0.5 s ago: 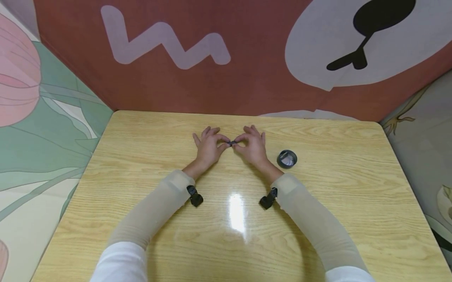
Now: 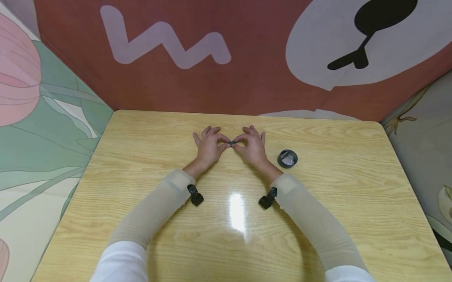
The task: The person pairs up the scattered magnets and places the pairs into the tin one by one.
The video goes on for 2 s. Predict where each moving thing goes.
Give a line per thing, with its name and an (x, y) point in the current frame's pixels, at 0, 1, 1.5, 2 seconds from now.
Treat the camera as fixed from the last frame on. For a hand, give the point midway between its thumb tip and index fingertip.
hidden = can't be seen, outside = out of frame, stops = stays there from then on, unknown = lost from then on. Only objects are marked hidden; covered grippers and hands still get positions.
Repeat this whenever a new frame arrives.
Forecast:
right hand: (235, 144) (235, 143) (240, 139) (245, 136)

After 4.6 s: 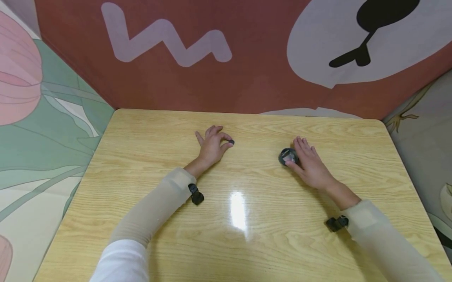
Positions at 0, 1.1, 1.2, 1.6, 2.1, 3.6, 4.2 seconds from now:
small dark round magnet: (232, 142) (236, 138) (237, 138) (242, 138) (257, 139) (288, 153) (287, 153)
small dark round magnet: (232, 141) (237, 138) (238, 138) (243, 137) (258, 138) (289, 153) (287, 153)
left hand: (233, 143) (239, 138) (240, 138) (245, 138) (260, 139) (293, 153) (293, 154)

